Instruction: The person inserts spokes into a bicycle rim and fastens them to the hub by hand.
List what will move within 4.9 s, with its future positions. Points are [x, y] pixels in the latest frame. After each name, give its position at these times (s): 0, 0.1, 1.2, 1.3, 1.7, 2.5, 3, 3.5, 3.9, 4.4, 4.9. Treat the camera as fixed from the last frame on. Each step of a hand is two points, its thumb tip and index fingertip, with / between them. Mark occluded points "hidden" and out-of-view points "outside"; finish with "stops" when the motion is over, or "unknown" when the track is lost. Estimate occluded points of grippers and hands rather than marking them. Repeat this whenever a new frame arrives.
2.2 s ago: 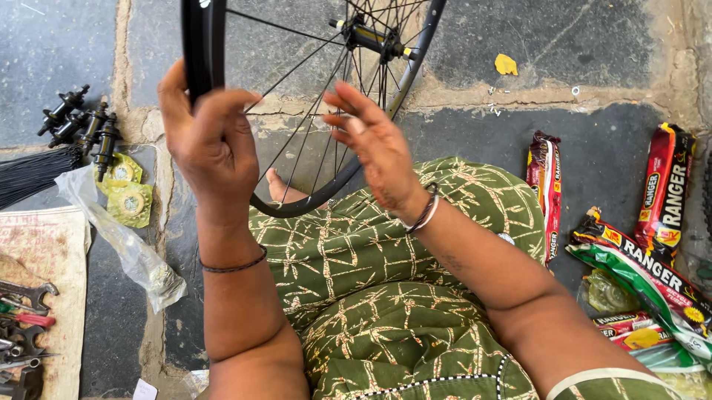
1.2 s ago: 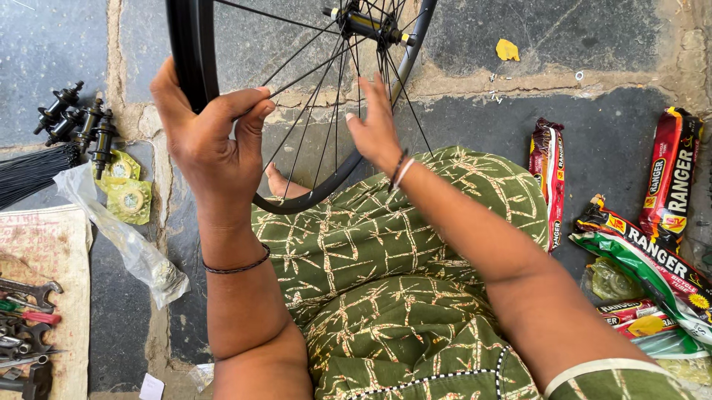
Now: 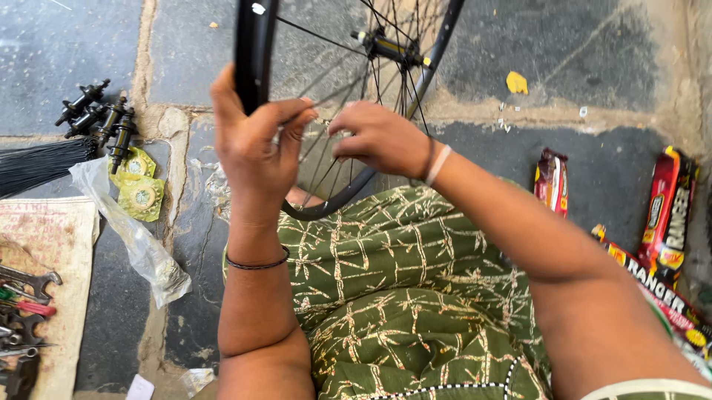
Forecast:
black spoked bicycle wheel: [389, 49] [386, 52] [357, 63] [355, 66] [356, 56] [380, 60] [405, 24] [386, 38] [397, 20] [372, 52] [372, 52]
small silver spoke nipple: hidden hidden hidden hidden hidden hidden [495, 81] [496, 111] [509, 83] hidden hidden
left hand: [315, 108]/[302, 104] [316, 111]/[304, 103] [305, 129]/[319, 96] [305, 131]/[317, 96] [303, 130]/[316, 97] [334, 132]/[344, 101] [283, 159]/[287, 125] [252, 205]/[283, 203] [323, 168]/[336, 140] [351, 133]/[361, 101] [368, 130]/[370, 125]
right hand: [344, 153]/[343, 153] [346, 140]/[345, 141] [343, 149]/[339, 129] [342, 160]/[333, 138] [341, 155]/[331, 151] [356, 149]/[351, 146] [497, 92]/[495, 86] [501, 116]/[503, 113] [516, 84]/[516, 79] [332, 127]/[298, 118] [327, 136]/[308, 123]

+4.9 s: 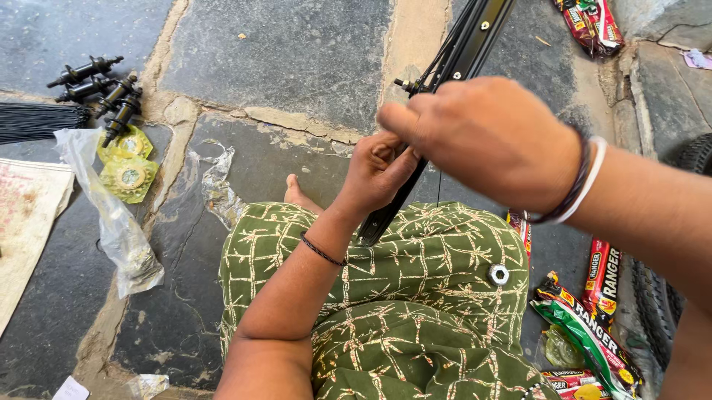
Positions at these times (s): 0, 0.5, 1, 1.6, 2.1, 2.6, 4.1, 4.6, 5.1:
left hand: [417, 152]/[418, 149] [414, 163]/[406, 141] [412, 165]/[408, 154] [404, 148]/[411, 134] [399, 145]/[395, 134] [394, 157]/[399, 145] [397, 152]/[395, 137] [383, 155]/[394, 142] [369, 205]/[370, 180]
right hand: [423, 136]/[412, 123] [401, 154]/[407, 136] [405, 157]/[410, 133] [420, 150]/[412, 127] [422, 131]/[407, 120] [398, 145]/[404, 141] [396, 142]/[407, 143] [396, 149]/[393, 142] [403, 131]/[415, 122]

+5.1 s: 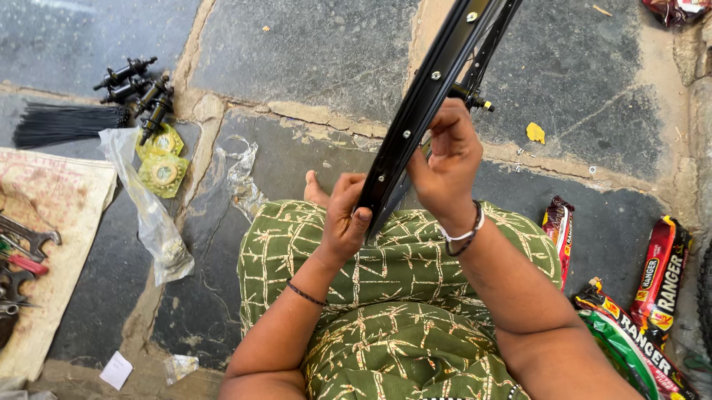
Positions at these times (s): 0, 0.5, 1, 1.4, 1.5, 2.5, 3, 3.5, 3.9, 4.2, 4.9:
black spoked bicycle wheel: [454, 91] [439, 88] [460, 89] [454, 91] [451, 90] [442, 84] [421, 90] [429, 97] [434, 102] [447, 99] [448, 101]
small silver spoke nipple: hidden hidden hidden [505, 170] [505, 170] [491, 163] hidden hidden hidden hidden hidden
left hand: [369, 213]/[376, 183] [379, 208]/[393, 187] [370, 190]/[385, 175] [316, 209]/[323, 188] [306, 214]/[312, 194] [386, 166]/[404, 141] [403, 155]/[413, 135] [410, 169]/[405, 164] [410, 179]/[409, 166] [408, 185]/[403, 168] [388, 177]/[370, 163]
right hand: [404, 136]/[417, 126] [422, 116]/[431, 117] [441, 146]/[461, 122] [517, 181]/[519, 179] [511, 182]/[513, 179] [513, 169]/[505, 161] [399, 151]/[382, 134] [382, 169]/[386, 158] [386, 181]/[386, 156] [384, 184]/[389, 163] [414, 186]/[399, 160]

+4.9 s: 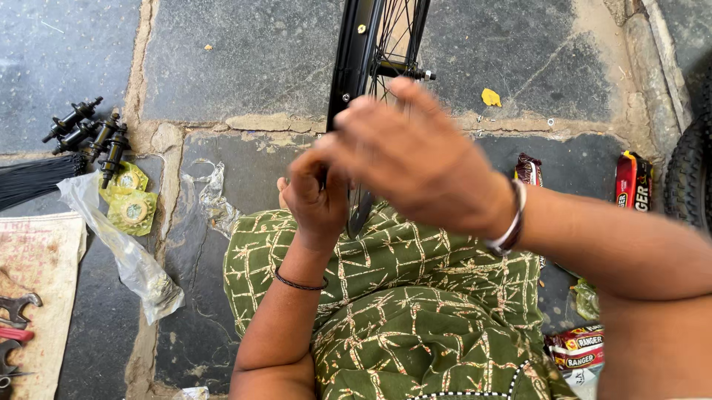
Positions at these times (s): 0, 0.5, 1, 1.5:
left hand: [344, 160]/[322, 149] [319, 147]/[315, 141] stops
right hand: [361, 162]/[337, 138] [338, 141]/[323, 124] [326, 141]/[327, 133] [335, 145]/[318, 129]

